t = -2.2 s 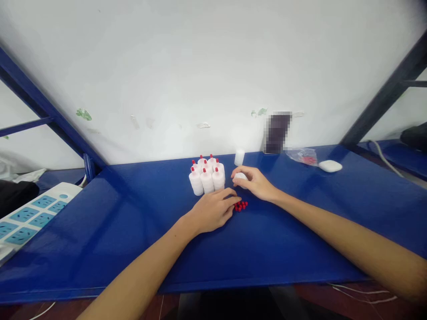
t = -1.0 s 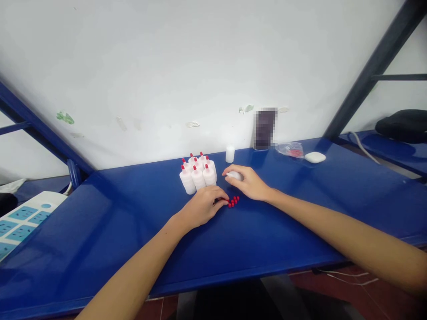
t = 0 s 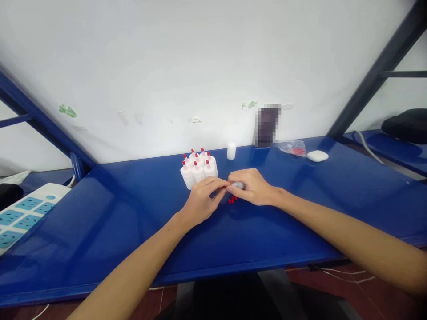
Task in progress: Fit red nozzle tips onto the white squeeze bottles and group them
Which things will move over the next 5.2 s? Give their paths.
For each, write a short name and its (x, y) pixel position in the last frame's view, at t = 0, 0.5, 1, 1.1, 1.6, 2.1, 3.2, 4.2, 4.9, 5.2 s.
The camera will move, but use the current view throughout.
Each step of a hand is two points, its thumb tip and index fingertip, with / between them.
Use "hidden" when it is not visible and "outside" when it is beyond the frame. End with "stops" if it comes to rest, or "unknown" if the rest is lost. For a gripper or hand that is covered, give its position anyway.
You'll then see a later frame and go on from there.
white squeeze bottle: (238, 186) (237, 185) (207, 199) (204, 198) (203, 196) (201, 192) stops
white squeeze bottle: hidden hidden (247, 173) (248, 174) (235, 196) (239, 203) hidden (241, 180) (244, 179) (244, 178)
left hand: (227, 189)/(231, 187) (227, 188)/(232, 186) (204, 194)/(208, 196) (200, 195)/(206, 195) (224, 200)/(231, 198) (229, 209)/(238, 206) (228, 208)/(239, 206) (208, 183)/(206, 178) (202, 185)/(203, 180) (205, 185)/(208, 185)
right hand: (226, 187)/(238, 192) (227, 187)/(234, 193) (229, 176)/(246, 180) (227, 181)/(247, 181) (222, 200)/(235, 203) (221, 206)/(237, 209) (229, 206)/(230, 210) (229, 182)/(223, 168) (238, 170)/(234, 167) (240, 171)/(243, 173)

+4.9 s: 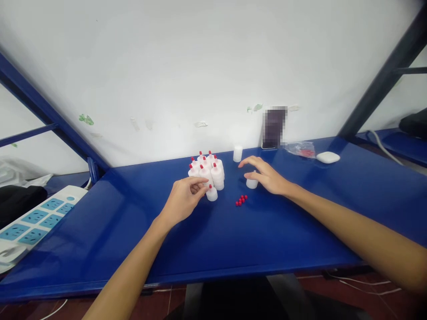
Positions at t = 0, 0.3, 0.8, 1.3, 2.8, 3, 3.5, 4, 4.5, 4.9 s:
white squeeze bottle: (252, 181) (252, 180) (251, 172) (249, 179) (266, 167) (266, 167) (243, 198) (245, 201) (247, 199) (250, 198)
red nozzle tip: hidden hidden hidden hidden (220, 188) (221, 189) (234, 200) hidden hidden hidden
left hand: (210, 187)/(210, 183) (213, 187)/(216, 187) (215, 190)/(220, 193) (218, 193)/(224, 195) (217, 192)/(222, 196) (218, 193)/(223, 197) (232, 201)/(235, 199) (232, 208)/(242, 206) (232, 207)/(241, 202) (206, 182)/(209, 178)
right hand: (245, 173)/(241, 169) (248, 174)/(250, 175) (244, 175)/(246, 171) (238, 179)/(244, 183) (264, 160)/(261, 161) (262, 162)/(260, 162) (239, 202)/(240, 205) (232, 210)/(244, 210) (230, 203)/(246, 209) (239, 184)/(234, 184)

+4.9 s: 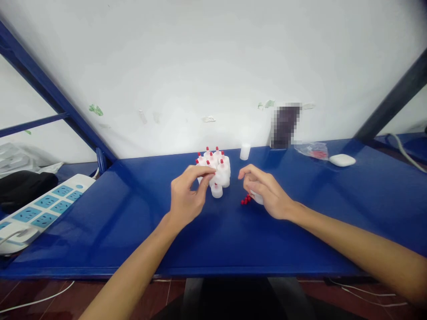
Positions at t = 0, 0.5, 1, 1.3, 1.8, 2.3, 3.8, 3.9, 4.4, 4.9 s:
white squeeze bottle: (257, 196) (251, 184) (250, 192) (245, 191) (241, 189) (238, 201) (260, 185) (259, 185) (257, 185) (257, 188)
left hand: (213, 178)/(216, 173) (215, 179)/(222, 179) (216, 183)/(223, 180) (216, 180)/(220, 180) (219, 181)/(223, 179) (231, 189)/(225, 179) (214, 173)/(213, 177) (216, 176)/(215, 177) (215, 176)/(213, 177) (213, 177)/(208, 179)
right hand: (246, 182)/(241, 182) (243, 178)/(238, 177) (246, 186)/(240, 192) (242, 187)/(237, 192) (243, 190)/(233, 194) (236, 199)/(223, 186) (247, 185)/(242, 179) (246, 184)/(241, 181) (245, 183)/(240, 182) (254, 180)/(242, 179)

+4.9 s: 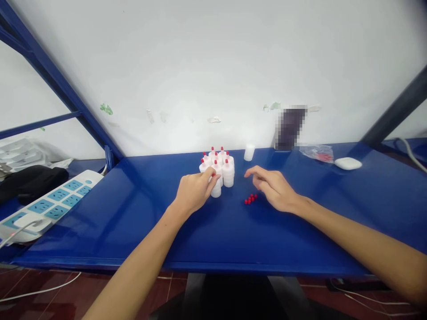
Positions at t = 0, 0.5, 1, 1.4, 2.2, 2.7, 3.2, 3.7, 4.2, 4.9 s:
white squeeze bottle: (261, 188) (261, 190) (259, 195) (257, 200) (256, 203) (254, 205) (251, 207) hidden hidden hidden
white squeeze bottle: (250, 153) (250, 153) (250, 153) (250, 153) (250, 153) (250, 153) (250, 153) (250, 153) (255, 163) (260, 172)
left hand: (218, 177)/(213, 178) (235, 206)/(229, 213) (245, 204)/(234, 211) (246, 198)/(242, 208) (249, 201)/(251, 209) (250, 209)/(255, 218) (237, 197)/(236, 206) (211, 164)/(198, 177) (216, 170)/(205, 185) (262, 201)/(242, 194)
right hand: (258, 180)/(246, 179) (257, 197)/(256, 197) (246, 201)/(245, 203) (246, 201)/(244, 200) (249, 204)/(242, 199) (252, 215)/(236, 206) (255, 208)/(246, 181) (253, 146)/(253, 138) (246, 159)/(256, 160) (256, 168)/(251, 161)

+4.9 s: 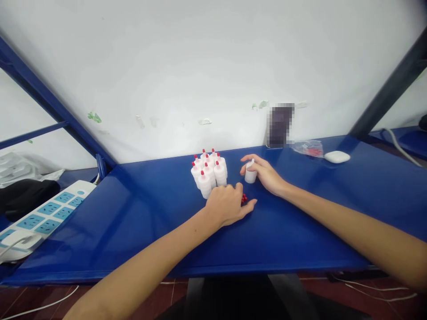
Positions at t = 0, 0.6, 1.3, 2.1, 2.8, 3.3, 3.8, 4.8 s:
white squeeze bottle: (251, 172) (258, 174) (240, 195) (237, 194) (238, 181) hidden hidden (242, 212)
pile of red nozzle tips: (244, 199) (237, 200) (226, 201) hidden hidden hidden hidden hidden
left hand: (255, 200)/(237, 195) (244, 205)/(231, 213) (232, 180)/(222, 205) (239, 189)/(229, 208) (238, 188)/(226, 207) (244, 196)/(233, 211) (242, 198)/(236, 210) (244, 208)/(235, 208)
right hand: (248, 168)/(243, 161) (247, 173)/(244, 174) (237, 198)/(238, 201) (232, 203)/(228, 193) (239, 179)/(235, 184) (239, 199)/(241, 192) (235, 202)/(238, 194) (238, 214)/(229, 212)

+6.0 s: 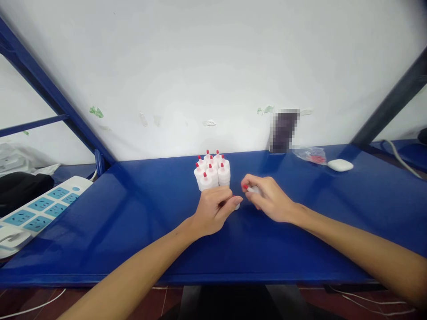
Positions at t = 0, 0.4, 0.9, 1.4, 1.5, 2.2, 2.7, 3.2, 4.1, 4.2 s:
white squeeze bottle: (253, 190) (246, 186) (237, 192) (237, 194) (237, 191) (241, 183) (235, 192) (242, 196) stops
red nozzle tip: (246, 187) (244, 178) (238, 184) (234, 186) (236, 184) (241, 178) (235, 189) (237, 190) stops
left hand: (240, 197)/(223, 212) (239, 197)/(223, 211) (236, 195)/(225, 210) (236, 194)/(225, 210) (236, 195)/(224, 210) (236, 195)/(224, 210) (236, 194)/(225, 210) (238, 195)/(240, 203) (241, 195)/(225, 209) (237, 187)/(226, 208)
right hand: (246, 193)/(246, 193) (243, 180)/(237, 187) (237, 189)/(229, 191) (237, 188)/(232, 193) (238, 187)/(235, 193) (241, 182)/(238, 182) (239, 187)/(239, 187) (237, 185)/(235, 193) (245, 178)/(241, 182) (249, 186)/(241, 180)

